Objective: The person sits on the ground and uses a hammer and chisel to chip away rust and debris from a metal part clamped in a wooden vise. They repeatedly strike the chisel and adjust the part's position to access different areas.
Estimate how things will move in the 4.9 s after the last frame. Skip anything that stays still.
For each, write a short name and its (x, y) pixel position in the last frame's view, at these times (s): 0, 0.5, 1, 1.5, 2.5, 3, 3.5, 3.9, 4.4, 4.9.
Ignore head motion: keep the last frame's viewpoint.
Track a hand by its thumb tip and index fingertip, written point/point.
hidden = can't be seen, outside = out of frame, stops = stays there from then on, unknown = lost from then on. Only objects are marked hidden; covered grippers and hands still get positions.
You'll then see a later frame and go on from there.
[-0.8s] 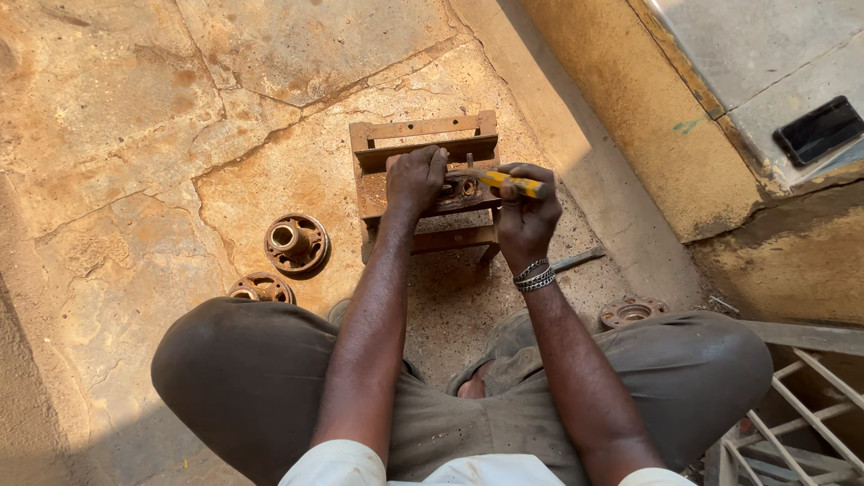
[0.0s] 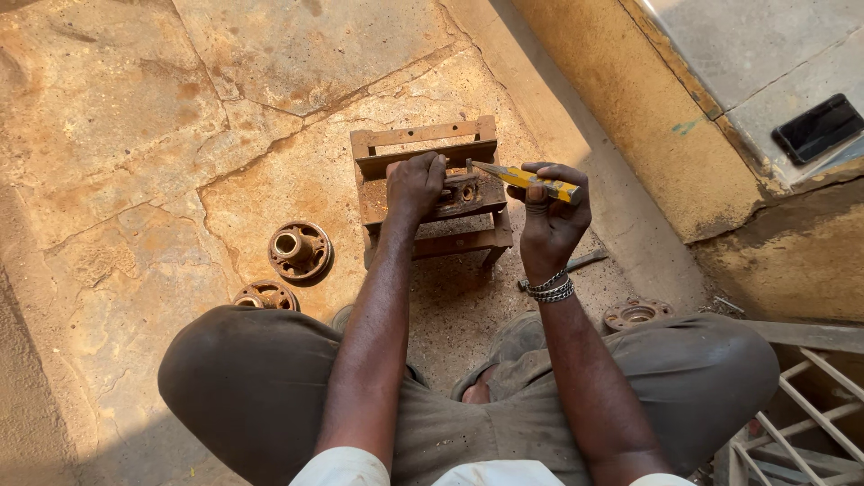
yellow chisel: (527, 180) (501, 188) (485, 189) (503, 188) (485, 188) (518, 175) (536, 175) (533, 187) (490, 201) (512, 196)
left hand: (438, 153)/(438, 173) (438, 152)/(439, 172) (440, 152)/(439, 175) (434, 152)/(434, 175) (436, 149)/(433, 172) (445, 156)/(438, 158) (426, 165)/(433, 161) (423, 167)/(431, 163) stops
right hand: (521, 184)/(531, 173) (495, 183)/(504, 175) (485, 187)/(496, 180) (497, 189)/(509, 180) (473, 194)/(486, 182) (541, 165)/(538, 164) (532, 178)/(550, 166) (513, 193)/(528, 181) (482, 201)/(488, 191) (499, 203)/(511, 194)

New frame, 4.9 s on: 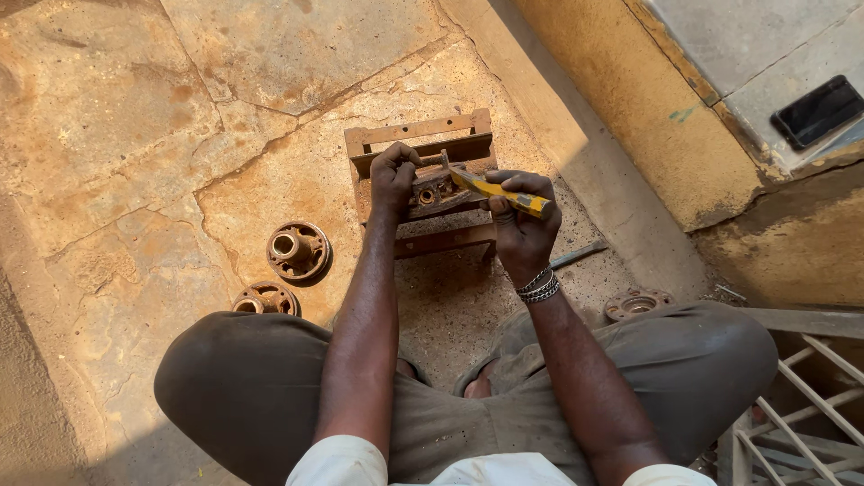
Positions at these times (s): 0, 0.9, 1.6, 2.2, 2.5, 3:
yellow chisel: (499, 193) (522, 180) (483, 189) (476, 204) (483, 201) (485, 197)
left hand: (409, 171)/(417, 170) (431, 146)/(425, 151) (432, 143)/(428, 158) (446, 149)/(436, 161) (449, 152)/(438, 165) (445, 151)/(431, 157)
right hand: (487, 201)/(498, 191) (528, 175)/(539, 167) (474, 191)/(483, 177) (470, 206)/(482, 191) (475, 194)/(489, 188) (483, 190)/(490, 191)

